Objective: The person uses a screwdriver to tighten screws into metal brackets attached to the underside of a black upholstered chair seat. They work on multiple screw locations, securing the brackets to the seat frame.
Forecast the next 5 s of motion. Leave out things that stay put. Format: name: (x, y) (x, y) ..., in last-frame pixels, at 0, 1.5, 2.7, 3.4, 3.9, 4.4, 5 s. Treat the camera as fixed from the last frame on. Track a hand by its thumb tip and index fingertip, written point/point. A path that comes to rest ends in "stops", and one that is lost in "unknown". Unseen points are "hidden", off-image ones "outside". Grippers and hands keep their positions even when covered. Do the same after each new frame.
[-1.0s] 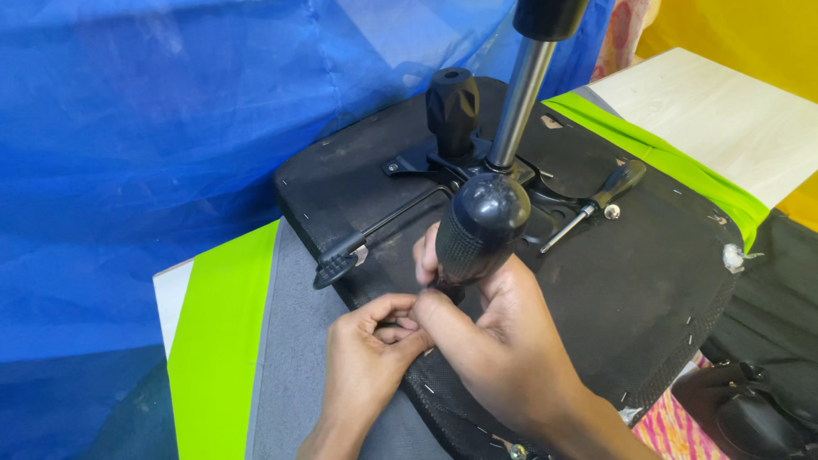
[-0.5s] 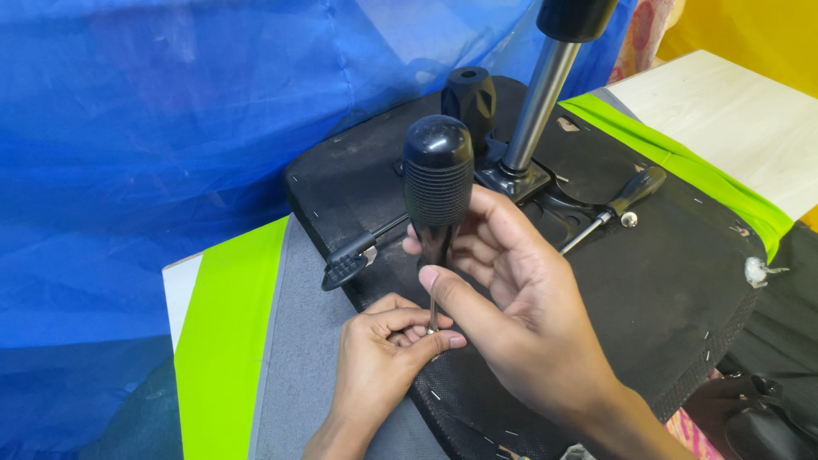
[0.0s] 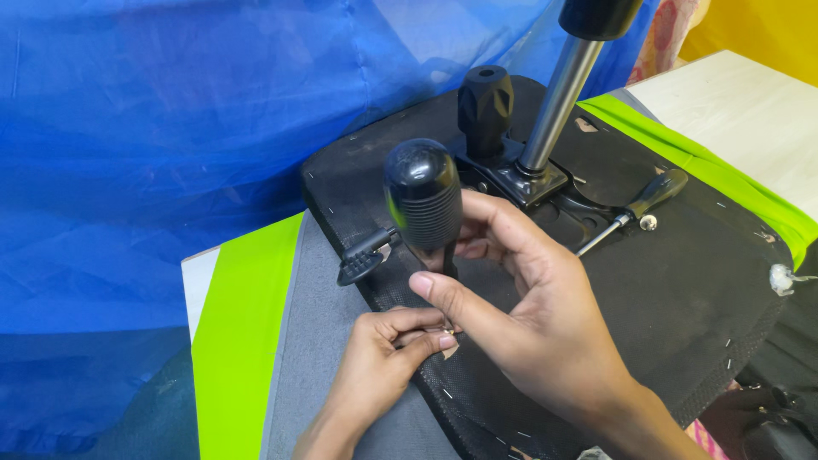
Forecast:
large screwdriver with black ribbed handle: (431, 230) (472, 241) (538, 211) (809, 223) (629, 199) (600, 138) (446, 139)
small metal screw: (450, 332) (451, 330) (447, 317) (474, 282) (492, 257) stops
left hand: (447, 338)/(453, 319) (463, 338)/(451, 321) (470, 327)/(459, 313) (565, 285)/(559, 258) (457, 309)/(412, 267) (423, 316)/(410, 290) (392, 295)/(359, 233)
right hand: (428, 287)/(433, 222) (430, 292)/(439, 250) (502, 276)/(526, 187) (725, 257)/outside (598, 216)/(644, 159) (568, 142)/(640, 87) (412, 157)/(458, 110)

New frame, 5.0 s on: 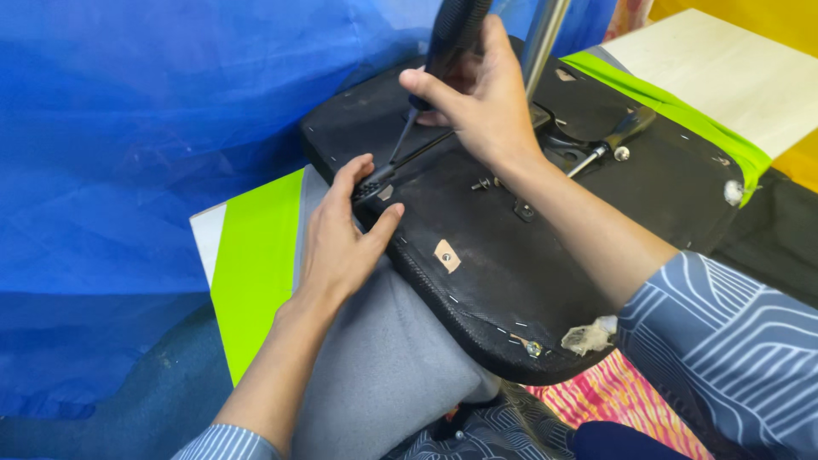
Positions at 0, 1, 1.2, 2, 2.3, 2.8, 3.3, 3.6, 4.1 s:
large screwdriver with black ribbed handle: (437, 61) (388, 89) (384, 88) (383, 89) (387, 85) (394, 75) (385, 75) (383, 85) (388, 87)
left hand: (396, 210)/(364, 156) (400, 221)/(371, 180) (403, 220)/(375, 180) (414, 204)/(375, 171) (395, 199)/(376, 158) (390, 165)/(402, 171) (390, 172)/(398, 171) (391, 186)/(395, 179) (387, 187)/(393, 181)
right hand: (409, 78)/(447, 36) (365, 116)/(398, 69) (361, 115)/(391, 68) (358, 116)/(387, 72) (365, 117)/(386, 91) (370, 104)/(389, 92) (371, 106)/(379, 78) (374, 112)/(373, 78) (368, 113)/(376, 96)

